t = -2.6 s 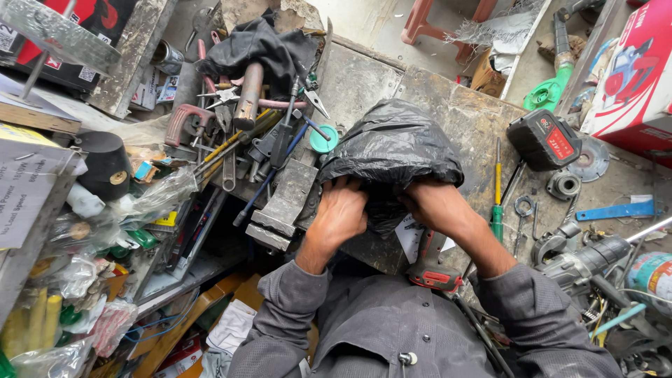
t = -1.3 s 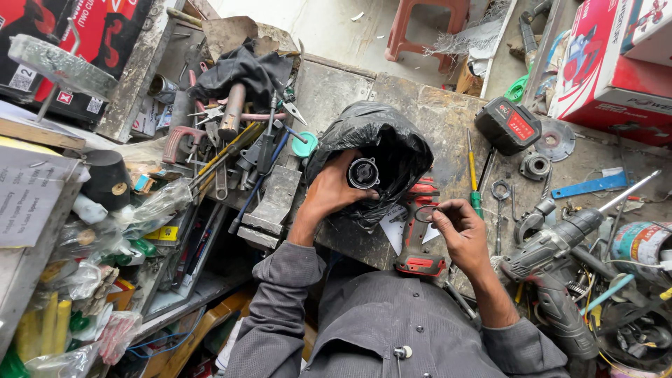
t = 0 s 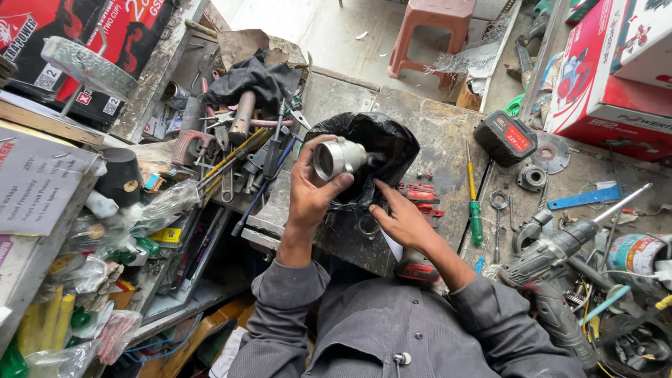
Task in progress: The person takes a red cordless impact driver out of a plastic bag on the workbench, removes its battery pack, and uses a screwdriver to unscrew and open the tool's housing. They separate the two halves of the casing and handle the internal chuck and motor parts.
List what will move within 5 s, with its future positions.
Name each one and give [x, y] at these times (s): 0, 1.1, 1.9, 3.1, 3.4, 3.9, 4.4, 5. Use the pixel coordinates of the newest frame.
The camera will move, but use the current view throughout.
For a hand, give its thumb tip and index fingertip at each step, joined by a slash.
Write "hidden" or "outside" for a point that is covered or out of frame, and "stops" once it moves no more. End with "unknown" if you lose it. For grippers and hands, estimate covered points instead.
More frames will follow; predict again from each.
silver metal chuck housing: [338, 159] [392, 223] [384, 220] [396, 233] [392, 224] [396, 235] stops
left hand: [351, 179]/[334, 138] [379, 244]/[393, 200] [364, 235]/[380, 199] [394, 248]/[397, 217] [383, 228]/[393, 217] [382, 252]/[391, 214] [386, 257]/[392, 219] [377, 239]/[391, 215]
right hand: [372, 207]/[379, 178] [419, 233]/[424, 226] [451, 225]/[453, 216] [461, 228]/[459, 219] [469, 232]/[458, 221] [425, 245]/[423, 241] [427, 249]/[430, 239] [424, 250]/[428, 239]

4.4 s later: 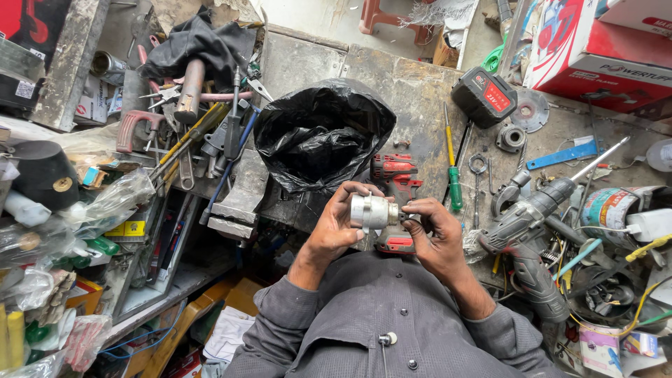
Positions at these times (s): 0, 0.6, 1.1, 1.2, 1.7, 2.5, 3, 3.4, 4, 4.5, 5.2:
silver metal chuck housing: [375, 212] [372, 208] [371, 211] [372, 213] [378, 217] [376, 217] [381, 221] [378, 222] [377, 226] [376, 221] [371, 202]
left hand: [362, 234]/[367, 193] [352, 216]/[366, 188] [350, 206]/[361, 191] [350, 205]/[364, 194] [351, 195]/[381, 201] [347, 192]/[384, 209] [359, 205]/[383, 205] [362, 219]/[382, 204] [357, 215]/[381, 208] [354, 209]/[375, 208] [379, 224]/[373, 196]
right hand: [405, 220]/[408, 210] [402, 221]/[406, 210] [402, 224]/[405, 202] [400, 224]/[402, 205] [410, 213]/[405, 203] [410, 213]/[402, 210] [407, 221]/[405, 211] [405, 227]/[405, 213] [406, 230]/[407, 215] [418, 215]/[412, 203] [446, 197]/[437, 183]

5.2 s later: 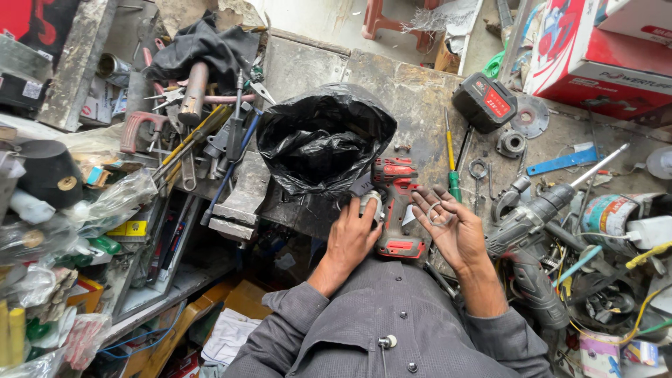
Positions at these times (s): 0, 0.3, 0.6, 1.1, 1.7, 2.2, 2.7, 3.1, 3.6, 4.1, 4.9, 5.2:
black plastic bag: [326, 141] [326, 141] [326, 141] [326, 145] [333, 143] [338, 127] [329, 89] [317, 89] [315, 95] [317, 106] stops
black and red battery pack: [484, 103] [484, 103] [484, 103] [484, 103] [484, 103] [485, 95] [492, 74] [354, 83] [342, 97] stops
thin metal ring: [439, 216] [443, 212] hidden hidden hidden hidden hidden hidden hidden hidden [386, 142] [386, 142]
left hand: [379, 227]/[374, 200] [376, 227]/[381, 193] [341, 183]/[332, 148] [343, 210]/[344, 202] [317, 188]/[336, 160] [324, 133]/[329, 128] [329, 108]/[328, 106] [330, 121]/[327, 114] [346, 144]/[335, 116] [349, 193]/[347, 174] [344, 207]/[345, 191] [353, 209]/[353, 193]
right hand: [446, 201]/[437, 187] [446, 201]/[439, 186] [435, 194]/[426, 183] [358, 175]/[350, 163] [433, 152]/[427, 145] [471, 114]/[517, 77] [479, 94]/[521, 59] [361, 106]/[373, 63] [386, 103]/[399, 78] [370, 148]/[373, 131] [532, 217]/[535, 205] [452, 245]/[461, 240]

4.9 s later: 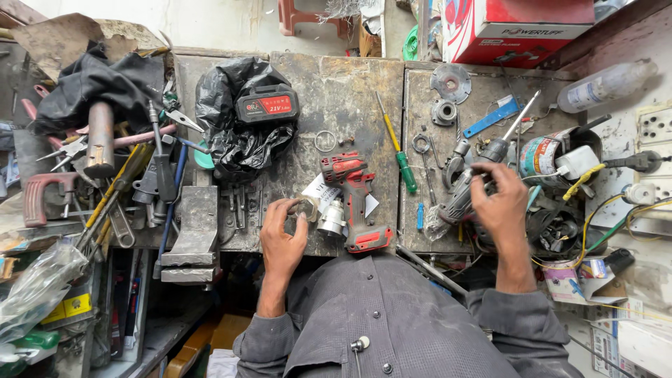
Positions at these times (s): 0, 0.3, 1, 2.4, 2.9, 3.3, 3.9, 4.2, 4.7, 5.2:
red cordless impact driver: [355, 202] [355, 202] [355, 202] [355, 202] [355, 202] [356, 196] [358, 196] [363, 217] [352, 226] [352, 225]
small blue-handled screwdriver: [420, 214] [419, 216] [415, 222] [386, 175] [362, 166] [386, 171] [391, 194] [394, 208] [401, 238] [405, 236]
brownish metal ring gear: [303, 209] [303, 208] [301, 207] [289, 200] stops
left hand: [300, 215]/[296, 199] [309, 215]/[304, 199] [353, 227]/[349, 206] [333, 215]/[322, 194] [359, 224]/[348, 210] [363, 180]/[328, 151] [354, 201]/[337, 175] [321, 183]/[345, 188] [293, 191]/[342, 197] [294, 188]/[343, 197]
right hand: [473, 176]/[473, 165] [412, 220]/[419, 214] [412, 223]/[410, 211] [383, 178]/[387, 166] [359, 169]/[361, 158] [381, 169]/[382, 166] [364, 225]/[366, 202] [374, 225]/[377, 200] [378, 232]/[382, 212] [382, 240]/[385, 213]

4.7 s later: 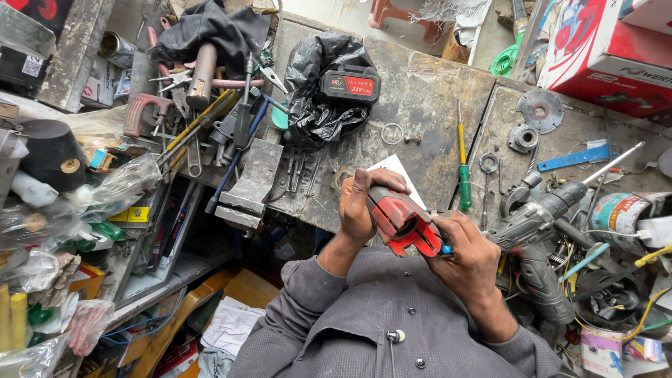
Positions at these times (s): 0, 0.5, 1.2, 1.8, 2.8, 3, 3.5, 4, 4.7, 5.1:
red cordless impact driver: [404, 222] [404, 221] [399, 217] [396, 221] [411, 207] [410, 217] [405, 186] [406, 185] [412, 184] [416, 191]
small blue-handled screwdriver: [445, 250] [450, 250] [448, 250] [446, 257] [459, 236] [457, 229] [490, 221] [432, 217] [429, 213] [429, 221]
left hand: [358, 172]/[401, 193] [357, 170]/[400, 192] [359, 166]/[395, 188] [361, 167]/[394, 191] [393, 205]/[402, 188] [396, 244]/[398, 199] [408, 214]/[385, 171] [415, 209]/[385, 174] [421, 209]/[388, 172] [422, 217]/[394, 164]
right hand: [424, 238]/[435, 219] [425, 246]/[437, 221] [421, 247]/[436, 222] [421, 251]/[436, 228] [424, 249]/[436, 224] [428, 250]/[430, 221] [534, 222]/[481, 213] [427, 220]/[427, 209] [431, 211]/[425, 207] [436, 216]/[426, 234]

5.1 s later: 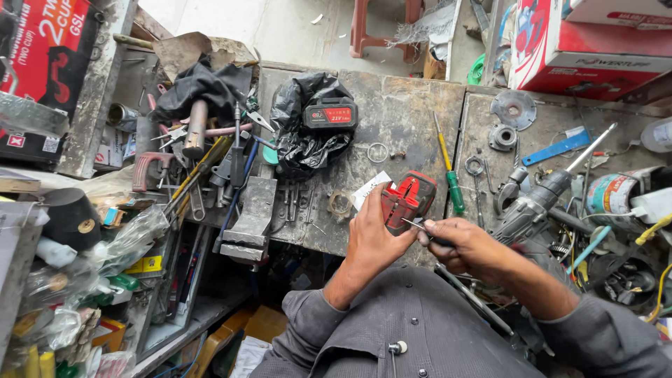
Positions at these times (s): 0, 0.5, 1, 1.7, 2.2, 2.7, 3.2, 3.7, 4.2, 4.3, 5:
small blue-handled screwdriver: [425, 230] [421, 229] [428, 225] [440, 228] [461, 235] [460, 238] [460, 241] [449, 237] [444, 238] [456, 246] [429, 235]
left hand: [416, 227]/[381, 181] [415, 227]/[384, 183] [420, 223]/[380, 180] [426, 224]/[384, 183] [435, 229]/[393, 184] [434, 230]/[392, 186] [433, 232]/[393, 187] [432, 233]/[393, 187] [431, 232]/[392, 186] [430, 231]/[390, 187] [421, 229]/[380, 186]
right hand: [431, 224]/[424, 243] [432, 242]/[429, 226] [431, 229]/[431, 222] [438, 230]/[441, 224] [448, 239]/[455, 223] [446, 241]/[451, 229] [445, 243]/[451, 231] [449, 238]/[450, 234] [447, 242]/[446, 238] [440, 245]/[448, 237] [431, 239]/[434, 232]

